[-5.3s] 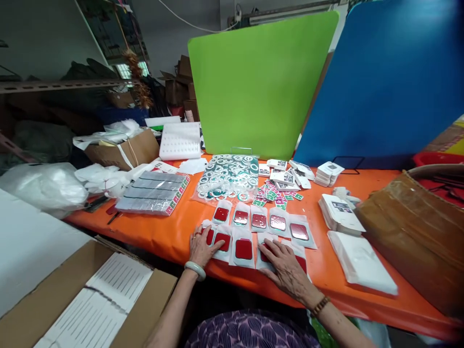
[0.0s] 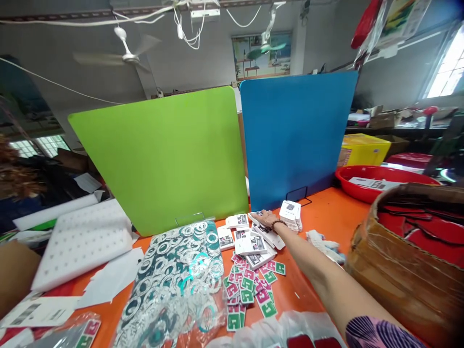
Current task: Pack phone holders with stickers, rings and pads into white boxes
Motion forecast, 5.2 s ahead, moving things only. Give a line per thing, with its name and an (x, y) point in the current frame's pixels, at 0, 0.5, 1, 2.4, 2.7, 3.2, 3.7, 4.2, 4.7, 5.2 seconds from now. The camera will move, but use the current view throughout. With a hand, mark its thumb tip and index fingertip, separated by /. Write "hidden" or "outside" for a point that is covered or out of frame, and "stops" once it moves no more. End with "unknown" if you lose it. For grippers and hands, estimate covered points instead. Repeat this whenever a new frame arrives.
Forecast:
white phone holder box: (261, 219) (249, 244) outside hidden hidden hidden hidden hidden hidden hidden
right hand: (253, 214)/(259, 213) (250, 246)/(250, 238) (261, 346)/(258, 338) outside outside outside unknown

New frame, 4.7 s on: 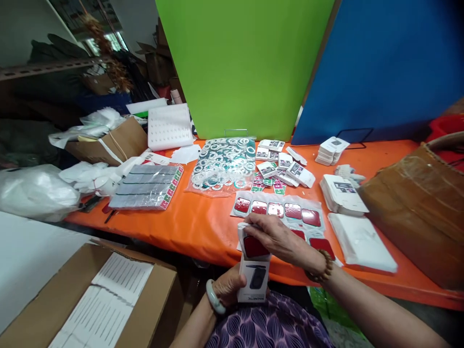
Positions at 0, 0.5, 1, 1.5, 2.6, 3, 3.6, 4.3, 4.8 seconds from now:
white phone holder box: (254, 277) (256, 291) (257, 290) (260, 295) (266, 303) (266, 299) (263, 298) (226, 242) (191, 222)
red pad in white sleeve: (254, 246) (254, 261) hidden hidden hidden hidden hidden hidden hidden
left hand: (243, 280)/(266, 273) (246, 296)/(269, 284) (247, 286)/(242, 268) (250, 279)/(246, 286) (263, 285)/(258, 284) (261, 273)/(257, 276) (258, 275)/(254, 280) (230, 243)/(221, 223) (197, 222)/(191, 213)
right hand: (246, 227)/(249, 236) (249, 251)/(250, 256) (253, 266)/(257, 276) (263, 274)/(263, 261) (271, 286)/(268, 288) (266, 276)/(269, 279) (261, 276)/(268, 282) (236, 225)/(235, 222) (262, 172)/(267, 168)

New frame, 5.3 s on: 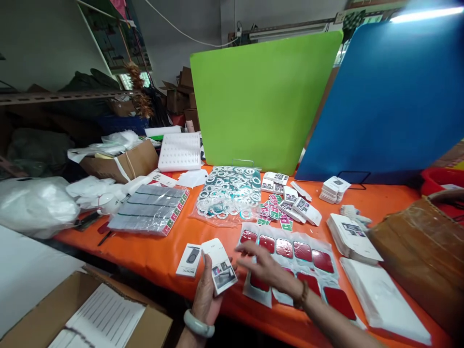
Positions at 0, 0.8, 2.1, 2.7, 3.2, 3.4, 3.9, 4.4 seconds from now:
white phone holder box: (220, 266) (220, 309) outside outside outside outside outside outside
red pad in white sleeve: (249, 237) (241, 237) (266, 323) (271, 330) hidden hidden hidden hidden
left hand: (210, 255)/(223, 253) (227, 292)/(224, 287) outside/(287, 335) (268, 344)/(263, 322) (269, 330)/(269, 337) (271, 336)/(276, 340) (269, 339)/(271, 346) (272, 341)/(268, 338)
right hand: (238, 259)/(236, 249) (241, 228)/(245, 224) (269, 327)/(262, 320) (279, 325)/(280, 344) outside/(278, 328) (280, 347)/(276, 346) (278, 341)/outside (278, 343)/(278, 343)

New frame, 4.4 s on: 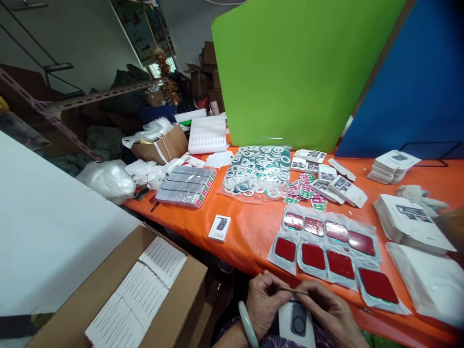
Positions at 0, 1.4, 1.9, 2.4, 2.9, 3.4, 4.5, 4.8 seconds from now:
white phone holder box: (297, 321) (262, 239) (221, 220) stops
white phone holder box: (348, 190) (348, 190) (343, 182) (272, 264) (250, 259) (256, 260) (271, 277) (276, 273)
red pad in white sleeve: (285, 249) (285, 249) (285, 249) (285, 249) (285, 249) (285, 249) (274, 237) (276, 244)
left hand: (294, 294)/(290, 291) (265, 248)/(258, 225) (224, 226)/(219, 214) (273, 265)/(279, 248) (258, 262)/(254, 253) (246, 245)/(262, 253) (254, 255)/(283, 272) (262, 254)/(284, 261)
right hand: (300, 297)/(300, 298) (285, 228)/(282, 213) (343, 189)/(350, 178) (279, 263)/(278, 261) (286, 234)/(287, 235) (292, 232)/(291, 235) (276, 232)/(273, 223) (279, 246)/(276, 240)

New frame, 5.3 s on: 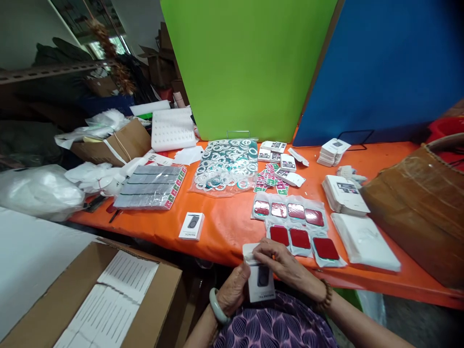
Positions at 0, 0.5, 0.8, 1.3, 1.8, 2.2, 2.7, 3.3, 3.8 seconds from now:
white phone holder box: (260, 277) (264, 287) (269, 291) (268, 287) (266, 284) (263, 291) (236, 241) (195, 220) (190, 221)
white phone holder box: (291, 177) (291, 177) (291, 177) (291, 177) (291, 177) (291, 177) (291, 177) (285, 174) (249, 242)
left hand: (250, 264)/(263, 260) (254, 277)/(254, 269) (260, 268)/(258, 278) (261, 276)/(258, 277) (260, 268)/(256, 274) (261, 282)/(258, 282) (240, 248)/(230, 223) (198, 218)/(188, 208) (255, 249)/(258, 240)
right hand: (255, 255)/(257, 265) (273, 276)/(269, 268) (267, 268)/(275, 279) (268, 274)/(267, 279) (263, 268)/(269, 274) (264, 280)/(261, 283) (251, 231)/(246, 223) (286, 179)/(290, 170) (252, 224)/(258, 232)

